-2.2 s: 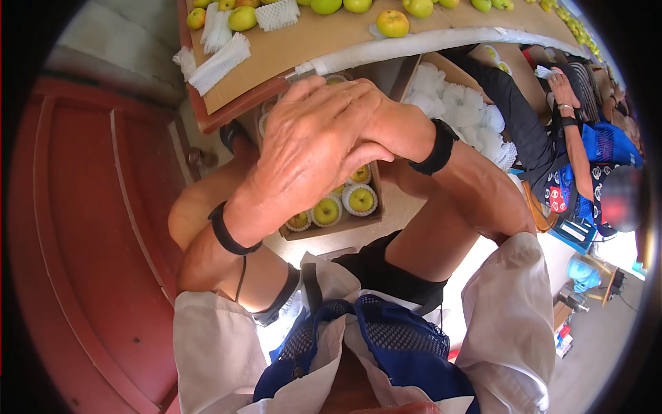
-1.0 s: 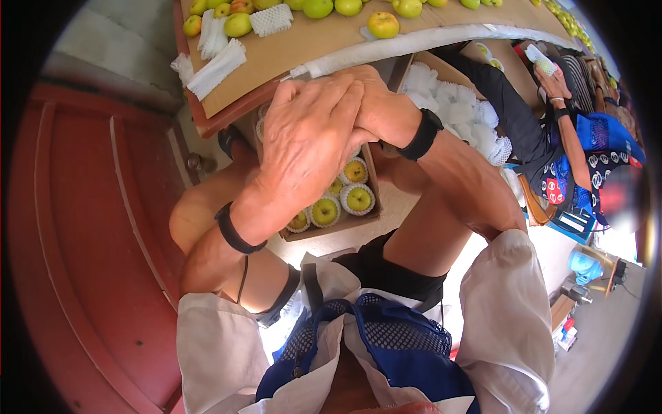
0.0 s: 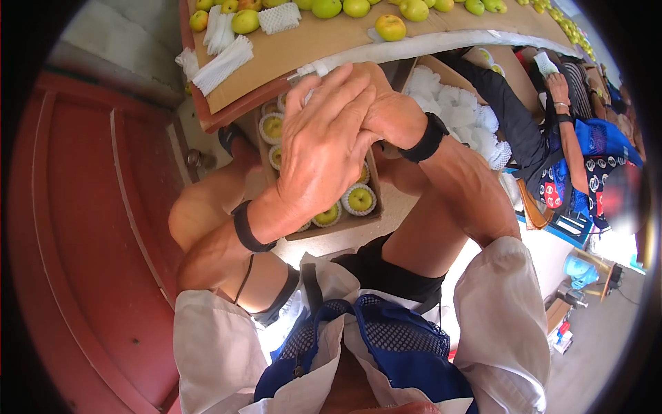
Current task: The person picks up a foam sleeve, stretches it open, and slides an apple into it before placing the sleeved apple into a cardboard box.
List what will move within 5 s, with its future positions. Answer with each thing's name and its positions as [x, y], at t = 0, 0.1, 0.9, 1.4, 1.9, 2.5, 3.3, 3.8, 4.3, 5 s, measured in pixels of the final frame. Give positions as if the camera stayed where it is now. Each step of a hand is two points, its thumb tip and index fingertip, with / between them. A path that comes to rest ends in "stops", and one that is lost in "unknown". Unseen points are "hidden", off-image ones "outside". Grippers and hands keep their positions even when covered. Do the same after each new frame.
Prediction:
white foam net sleeve: hidden [312, 100] [319, 105] [325, 109] [307, 98] [311, 100] [290, 71] [310, 72] [249, 36] [218, 32]
yellow apple with orange blush: [390, 28] [390, 28] [390, 28] [390, 28] [390, 28] [390, 28] [390, 28] [390, 28] [388, 27] [337, 18]
left hand: [363, 131]/[371, 92] [366, 132]/[376, 96] [380, 165]/[374, 90] [396, 171]/[402, 96] [281, 59]/[291, 57] [291, 68]/[307, 77] [262, 44]/[295, 43] [276, 49]/[309, 51] [219, 31]/[234, 18] [185, 35]/[205, 18]
right hand: [332, 121]/[324, 104] [330, 121]/[326, 104] [344, 133]/[326, 112] [338, 125]/[336, 119] [328, 107]/[325, 94] [328, 83]/[317, 79] [315, 46]/[291, 50] [314, 30]/[304, 53] [386, 19]/[400, 9] [344, 7]/[335, 12]

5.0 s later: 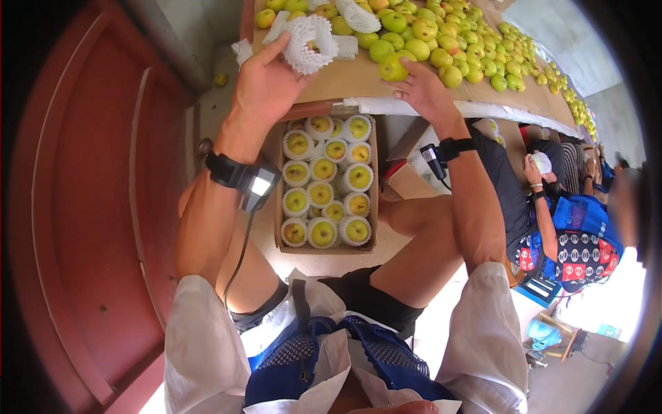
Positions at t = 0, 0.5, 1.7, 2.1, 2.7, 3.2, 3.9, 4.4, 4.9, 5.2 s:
white foam net sleeve: [309, 45] [297, 42] [335, 60] [343, 63] [340, 83] [344, 88] [357, 86] [359, 76] stops
yellow apple with orange blush: [393, 68] [353, 75] [356, 84] [356, 84] [356, 84] [356, 84] [356, 84] [356, 84] [360, 74] [357, 73]
left hand: [284, 33]/[302, 25] [274, 36]/[286, 27] [328, 64]/[330, 60] [344, 78]/[337, 70] [320, 47]/[340, 50] [326, 47]/[351, 60] [337, 68]/[353, 60] [343, 62]/[345, 67] [341, 61]/[333, 66] [335, 62]/[331, 68]
right hand: [404, 63]/[393, 63] [348, 90]/[355, 58] [341, 63]/[346, 63] [349, 64]/[359, 66] [366, 68]/[351, 64] [370, 70]/[354, 70] [373, 70]/[366, 73] [375, 59]/[373, 62] [366, 60]/[371, 61] [369, 61]/[373, 61]

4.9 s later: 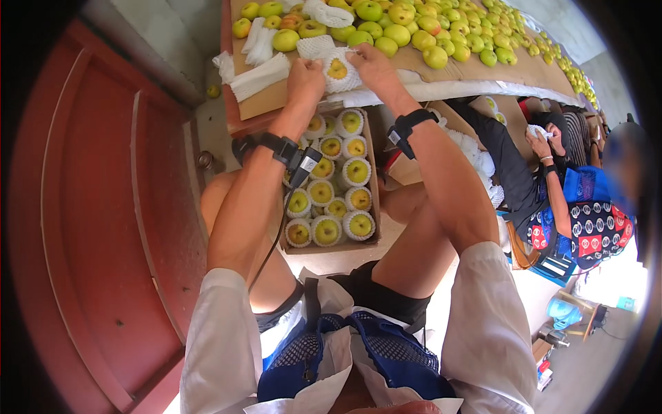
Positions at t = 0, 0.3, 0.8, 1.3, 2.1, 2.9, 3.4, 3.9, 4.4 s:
white foam net sleeve: [338, 71] [336, 73] [338, 64] [339, 57] [338, 45] [354, 58] [350, 52] [355, 50] [335, 58]
yellow apple with orange blush: [337, 70] [335, 69] [337, 60] [336, 50] [327, 41] [343, 58] [345, 53] [349, 52] [323, 62]
left hand: [320, 59]/[313, 65] [314, 61]/[313, 67] [308, 53]/[313, 58] [305, 47]/[312, 48] [305, 50]/[318, 47] [327, 49]/[341, 47] [338, 53]/[342, 49] [337, 53]/[346, 49] [322, 59]/[328, 50]
right hand: [345, 55]/[351, 54] [348, 55]/[353, 54] [357, 45]/[353, 46] [359, 33]/[354, 33] [357, 19]/[353, 14] [368, 23]/[349, 23] [388, 23]/[373, 28] [387, 22]/[370, 23] [366, 31]/[361, 33]

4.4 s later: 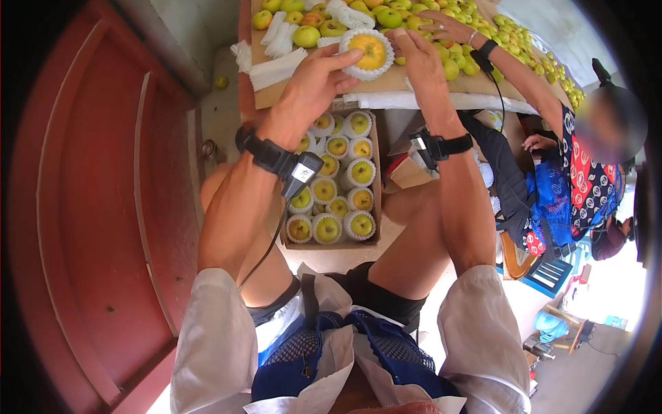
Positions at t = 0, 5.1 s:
white foam net sleeve: [365, 55] [329, 150]
yellow apple with orange blush: [365, 53] [328, 149]

